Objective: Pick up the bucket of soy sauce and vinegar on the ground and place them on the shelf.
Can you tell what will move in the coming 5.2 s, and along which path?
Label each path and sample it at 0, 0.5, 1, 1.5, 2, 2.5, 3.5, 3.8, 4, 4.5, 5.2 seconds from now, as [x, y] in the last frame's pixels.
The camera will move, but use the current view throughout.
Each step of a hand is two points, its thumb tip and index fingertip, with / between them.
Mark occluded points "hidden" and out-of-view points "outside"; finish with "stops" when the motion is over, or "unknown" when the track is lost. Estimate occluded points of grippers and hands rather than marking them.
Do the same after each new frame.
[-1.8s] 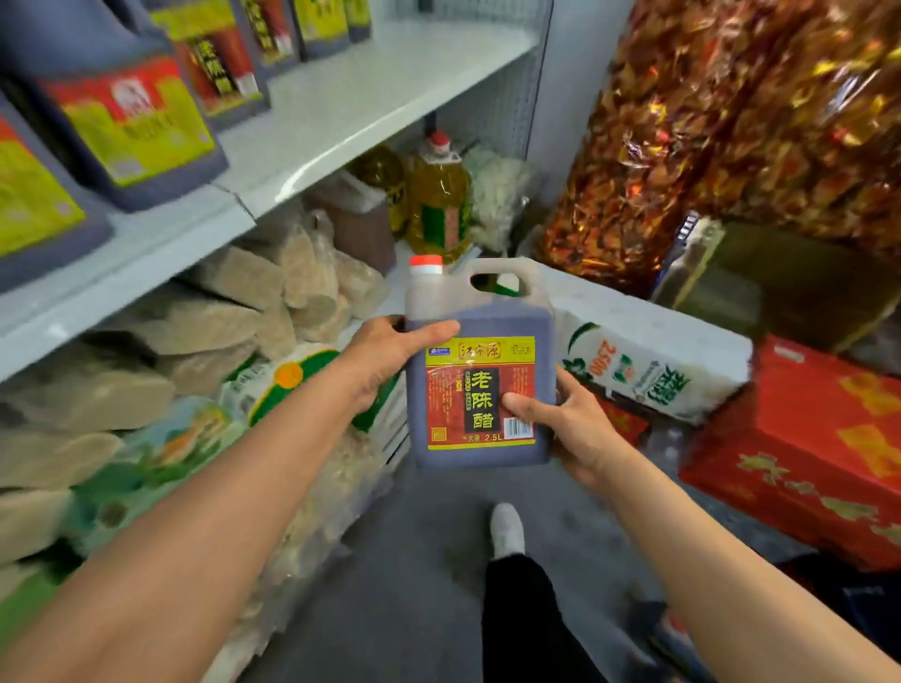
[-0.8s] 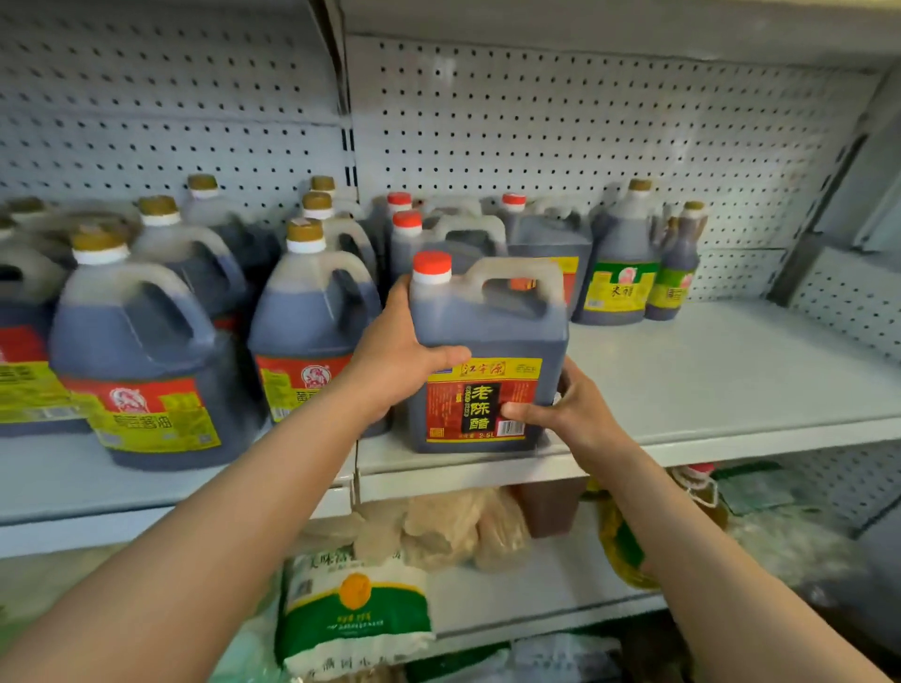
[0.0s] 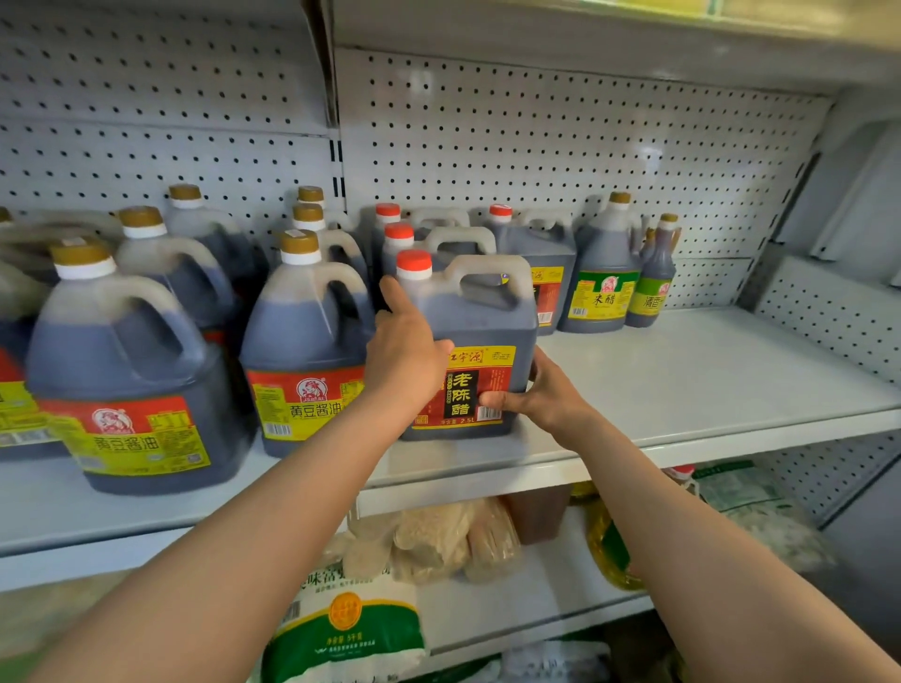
left hand: [446, 337]/[388, 272] [473, 380]/[429, 294] [487, 639]/[506, 513] unknown
right hand: [484, 397]/[496, 354] [482, 409]/[524, 363] outside unknown

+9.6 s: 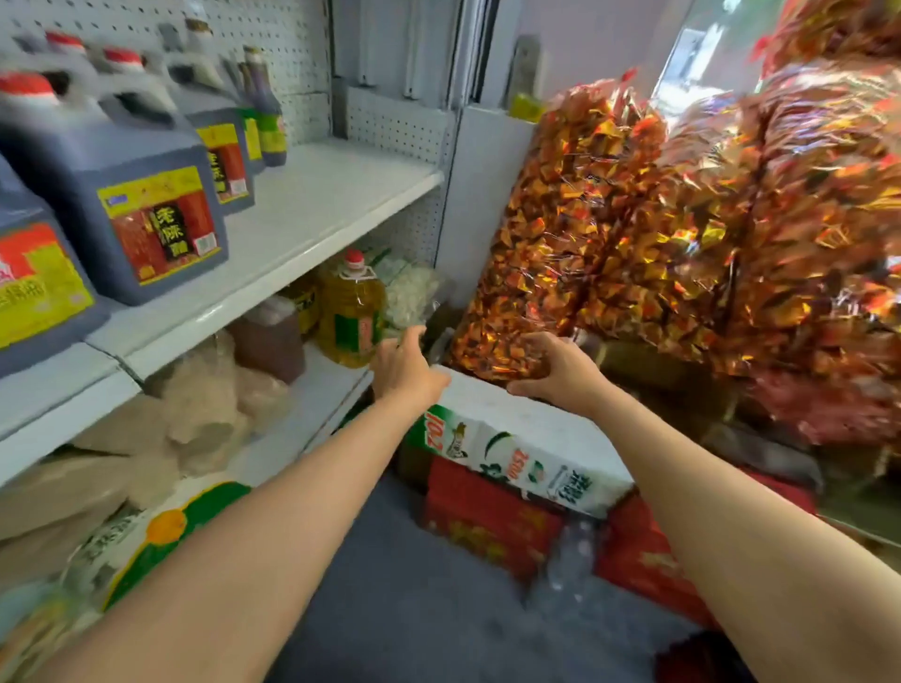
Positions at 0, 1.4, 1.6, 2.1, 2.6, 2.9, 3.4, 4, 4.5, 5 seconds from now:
red-capped square jug of aged vinegar: outside outside outside outside outside outside outside outside outside [609, 526]
left hand: [444, 370]/[413, 326] outside/[770, 678] outside outside outside outside outside outside outside [616, 517]/[591, 512]
right hand: [498, 386]/[517, 336] outside outside outside outside outside outside outside outside [655, 575]/[638, 541]

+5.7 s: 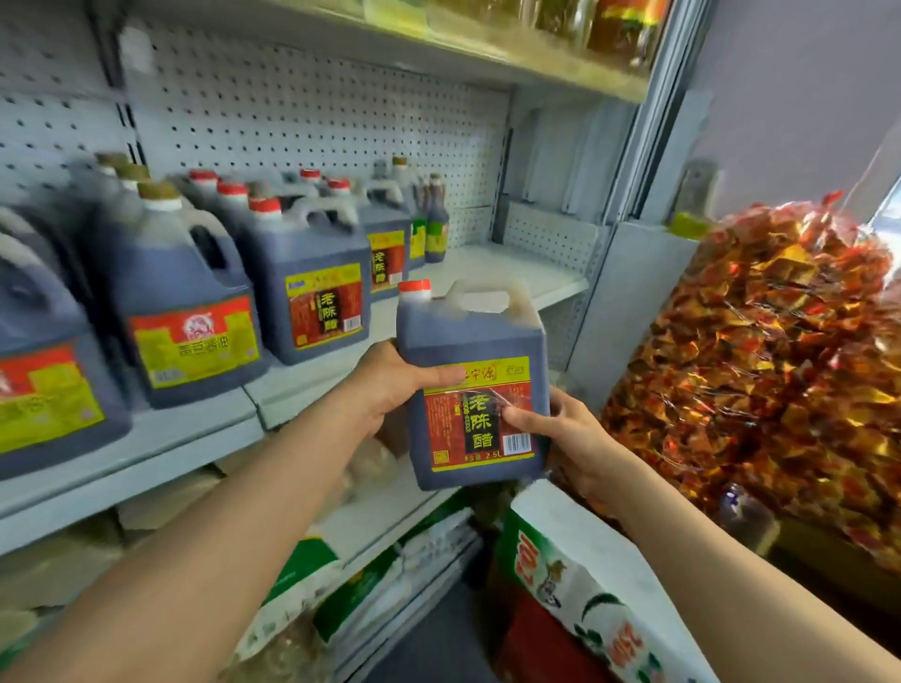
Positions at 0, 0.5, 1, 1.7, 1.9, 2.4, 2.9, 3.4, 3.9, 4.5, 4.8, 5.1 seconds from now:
red-capped square jug of aged vinegar: [474, 387] [453, 267] [430, 256] [426, 254] [426, 253] [421, 268] stops
left hand: [475, 381]/[451, 359] [456, 270]/[416, 250] [427, 261]/[377, 261] [423, 257]/[385, 260] [422, 258]/[382, 268] [437, 303]/[407, 301] [531, 450]/[525, 394] outside/[724, 570] unknown
right hand: [505, 419]/[510, 398] [470, 301]/[465, 285] [441, 287]/[430, 274] [431, 291]/[424, 274] [431, 290]/[426, 276] [465, 317]/[475, 292] [584, 473]/[613, 418] outside unknown

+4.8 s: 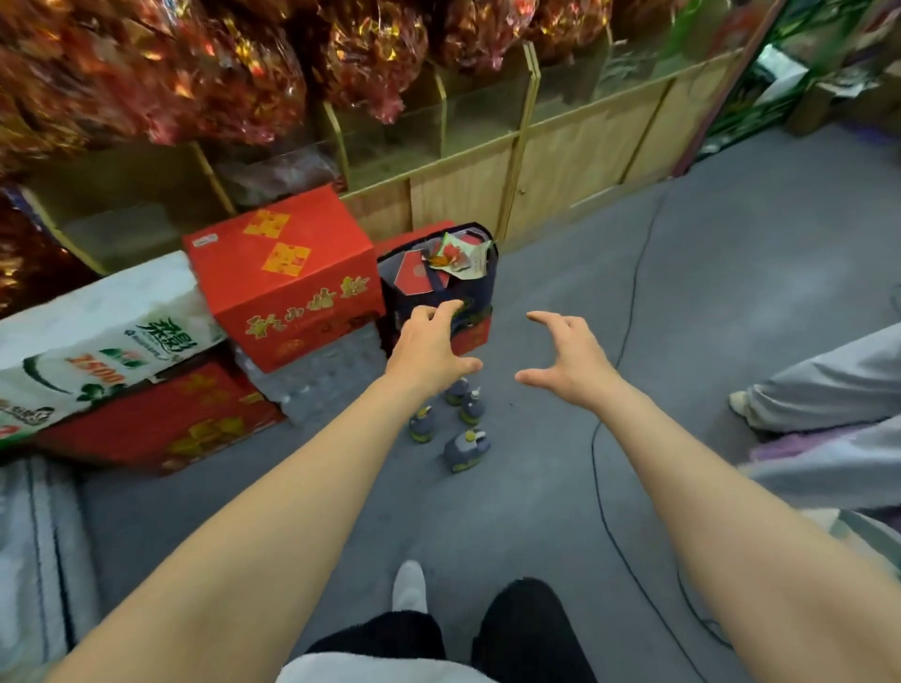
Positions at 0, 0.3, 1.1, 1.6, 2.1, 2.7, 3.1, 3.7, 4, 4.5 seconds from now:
gold-capped rice vinegar jug with green and yellow label: [466, 451] [466, 451] [466, 451] [468, 446] [454, 463] [365, 472] [150, 481] outside outside outside
left hand: [481, 364]/[456, 303] [513, 358]/[484, 310] [475, 440]/[451, 428] [471, 464]/[447, 440] [456, 463]/[439, 462] [347, 465]/[341, 478] [139, 466]/[118, 479] outside outside outside
right hand: [513, 376]/[529, 313] [548, 363]/[553, 313] [503, 449]/[508, 426] [479, 462]/[481, 430] [469, 471]/[464, 458] [395, 487]/[382, 462] [212, 503]/[200, 455] outside outside outside

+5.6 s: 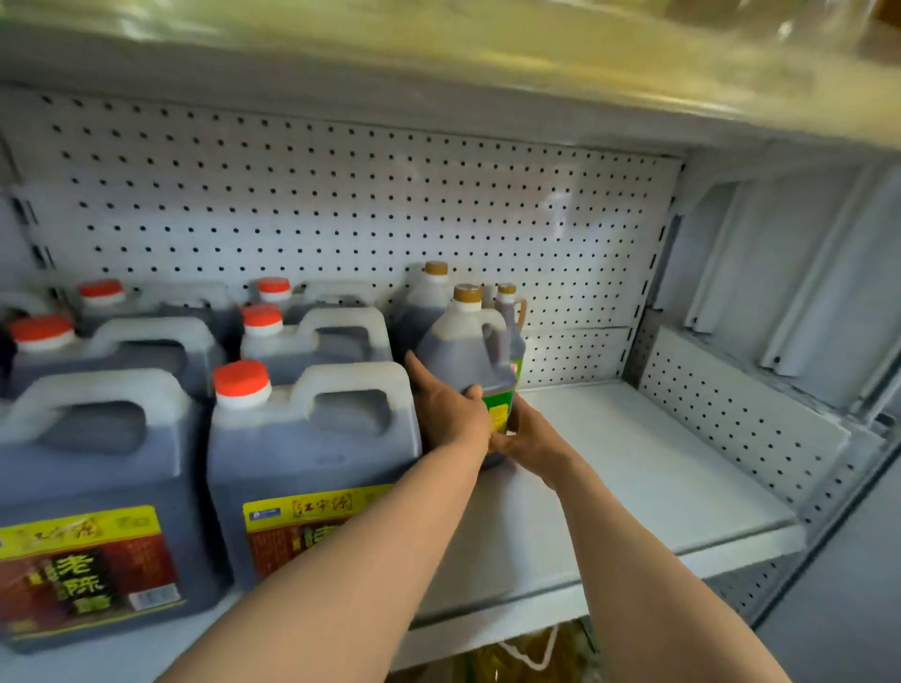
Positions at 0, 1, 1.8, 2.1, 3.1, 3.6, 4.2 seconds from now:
gold-capped rice vinegar jug with green and yellow label: [469, 369] [404, 347] hidden hidden hidden hidden hidden
left hand: [472, 383]/[403, 351] outside/[572, 662] unknown
right hand: [471, 448]/[481, 408] outside unknown

